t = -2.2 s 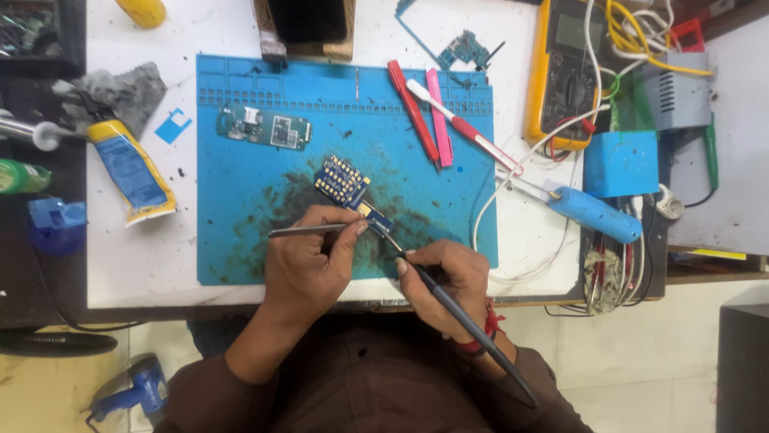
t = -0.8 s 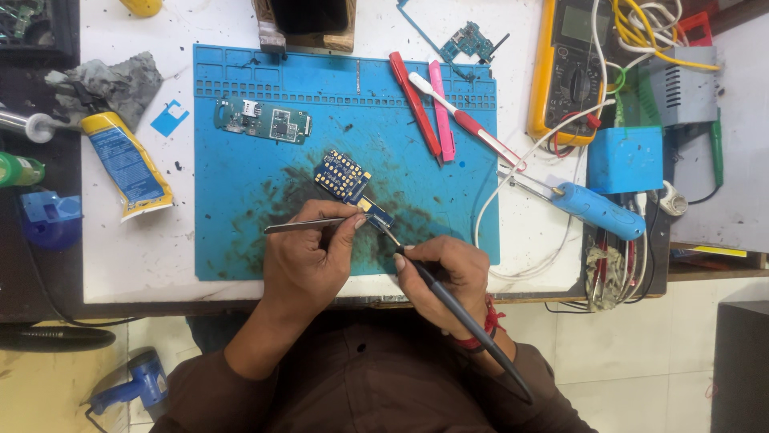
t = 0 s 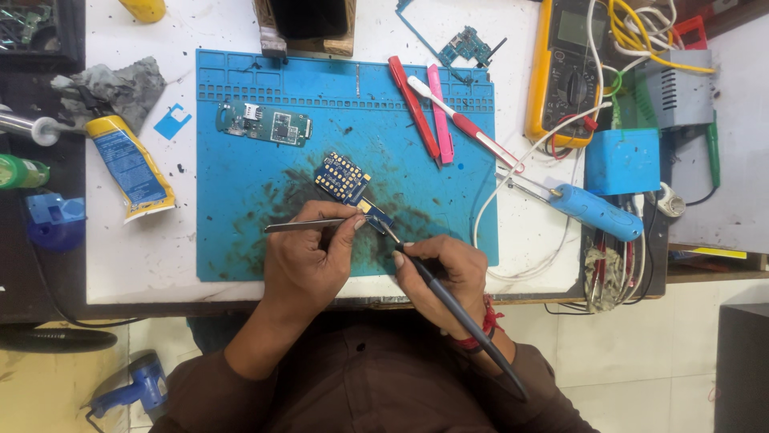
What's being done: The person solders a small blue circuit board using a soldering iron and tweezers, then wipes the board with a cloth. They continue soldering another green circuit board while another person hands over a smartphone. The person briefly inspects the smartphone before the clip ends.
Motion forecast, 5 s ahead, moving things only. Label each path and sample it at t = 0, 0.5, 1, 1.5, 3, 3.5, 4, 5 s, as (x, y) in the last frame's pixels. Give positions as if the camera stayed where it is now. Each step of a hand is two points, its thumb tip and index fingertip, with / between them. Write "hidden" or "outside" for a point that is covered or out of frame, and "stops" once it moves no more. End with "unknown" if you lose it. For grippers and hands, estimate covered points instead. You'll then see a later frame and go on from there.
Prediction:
dark grey soldering iron: (446, 297) (444, 298) (441, 296) (442, 295) (120, 140) hidden hidden hidden
metal tweezers: (311, 224) (310, 223) (310, 220) (308, 220) (174, 357) (194, 390) (218, 384) (249, 186)
grey cloth: (119, 89) (119, 89) (119, 89) (119, 89) (119, 89) (119, 89) (205, 123) (426, 209)
left hand: (358, 217)/(350, 213) (356, 216)/(348, 212) (354, 216)/(347, 212) (353, 214)/(345, 211) (195, 344)/(185, 331) (222, 368)/(208, 361) (248, 358)/(234, 354) (282, 222)/(255, 198)
right hand: (398, 254)/(411, 249) (396, 256)/(407, 250) (396, 253)/(408, 248) (395, 251)/(407, 244) (53, 123)/(36, 79) unknown

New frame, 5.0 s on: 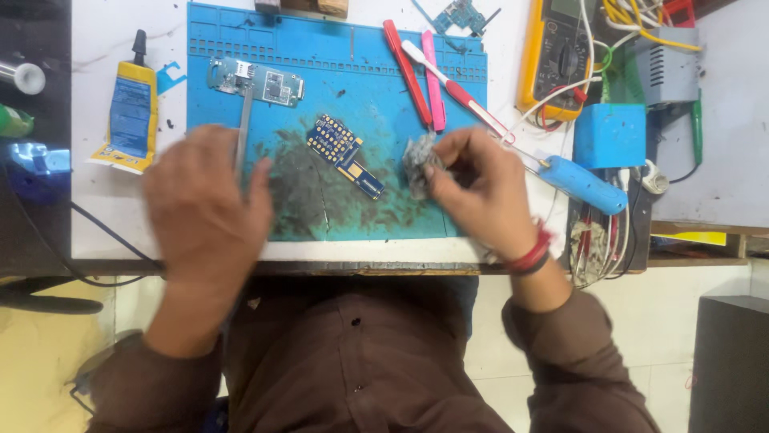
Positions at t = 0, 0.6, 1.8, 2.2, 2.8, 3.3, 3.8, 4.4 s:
small blue circuit board: (342, 153) (342, 133) (342, 129) (353, 150) (362, 160) stops
metal tweezers: (243, 138) (259, 139) stops
grey cloth: (421, 164) (373, 163) (372, 154) (410, 200) (387, 258) (377, 267) (386, 289) (473, 237)
left hand: (276, 170)/(249, 143) (346, 175)/(361, 133) (346, 174)/(358, 130) (344, 179)/(361, 135) (383, 244)/(396, 230) (372, 244)/(363, 242) (391, 265)/(381, 263) (371, 197)/(376, 148)
right hand: (429, 170)/(437, 157) (377, 192)/(367, 173) (384, 190)/(370, 168) (425, 225)/(417, 205) (412, 264)/(395, 247) (402, 281)/(408, 242) (385, 302)/(381, 287) (466, 238)/(461, 226)

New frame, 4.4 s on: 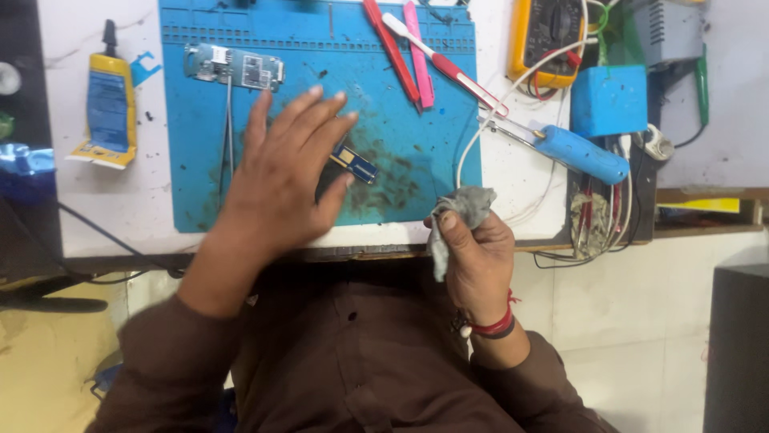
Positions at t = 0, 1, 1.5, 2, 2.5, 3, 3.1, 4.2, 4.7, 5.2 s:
small blue circuit board: (345, 156) (317, 159) (317, 162) (327, 166) (327, 167) (328, 170) (327, 167) (331, 163) (332, 161) (330, 188)
grey cloth: (458, 219) (337, 181) (337, 185) (405, 165) (362, 162) (370, 157) (355, 171) (367, 158) (364, 162) (452, 169)
left hand: (350, 184)/(349, 132) (327, 182)/(315, 124) (326, 184)/(319, 132) (343, 196)/(311, 140) (338, 193)/(318, 147) (339, 193)/(318, 151) (339, 193)/(319, 150) (339, 192)/(319, 149) (340, 189)/(319, 149) (367, 227)/(314, 153)
right hand: (450, 221)/(445, 209) (356, 200)/(341, 173) (361, 203)/(344, 180) (404, 178)/(401, 165) (379, 187)/(364, 157) (377, 183)/(367, 156) (375, 181)/(365, 154) (384, 184)/(372, 154) (380, 185)/(372, 158) (465, 172)/(458, 165)

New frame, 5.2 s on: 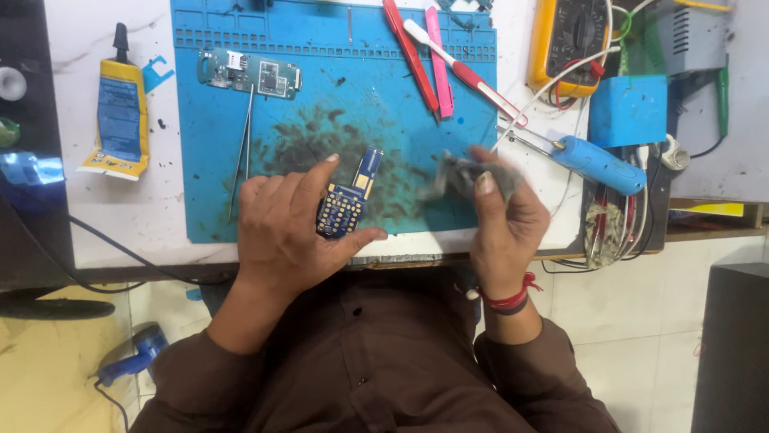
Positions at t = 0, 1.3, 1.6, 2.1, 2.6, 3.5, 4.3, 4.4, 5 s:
small blue circuit board: (350, 198) (361, 208) stops
grey cloth: (471, 178) (347, 150) (346, 161) (354, 151) (348, 165) (347, 154) (348, 156) (352, 155) (352, 167)
left hand: (383, 235)/(330, 159) (375, 227)/(362, 192) (373, 226)/(362, 193) (377, 230)/(364, 192) (375, 231)/(364, 195) (377, 228)/(364, 197) (376, 226)/(364, 196) (376, 227)/(366, 193) (376, 228)/(362, 198)
right hand: (485, 181)/(477, 174) (372, 188)/(358, 160) (371, 194)/(355, 162) (375, 191)/(361, 160) (375, 192)/(360, 163) (375, 194)/(360, 165) (374, 193)/(365, 172) (375, 194)/(364, 170) (373, 195)/(369, 181)

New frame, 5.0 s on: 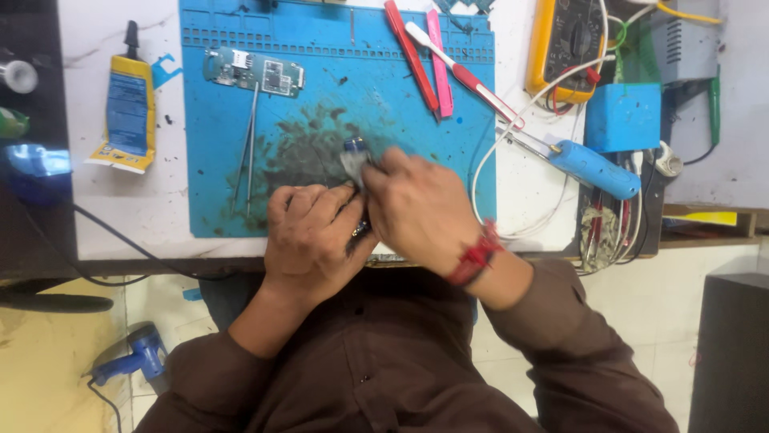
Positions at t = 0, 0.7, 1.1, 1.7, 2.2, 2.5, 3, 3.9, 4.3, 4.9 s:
small blue circuit board: (361, 207) (363, 185) (362, 176) (364, 178) (367, 175) (374, 178) stops
dark grey soldering iron: hidden hidden hidden hidden (344, 297) (446, 196) (463, 230) (452, 230) (461, 223) (452, 221)
metal tweezers: (249, 148) (249, 148) (249, 148) (249, 148) (249, 148) (249, 148) (249, 148) (268, 152) (286, 166) (289, 154)
grey cloth: (354, 165) (432, 121) stops
left hand: (376, 226)/(363, 196) (401, 230)/(357, 169) (179, 152)/(134, 121) unknown
right hand: (374, 193)/(370, 179) (431, 171)/(447, 134) (376, 223)/(388, 185) (395, 222)/(406, 199) (366, 228)/(389, 191) (414, 152)/(422, 128) (414, 196)/(413, 183) (403, 201)/(411, 188) (405, 190)/(413, 176) (397, 188)/(407, 176)

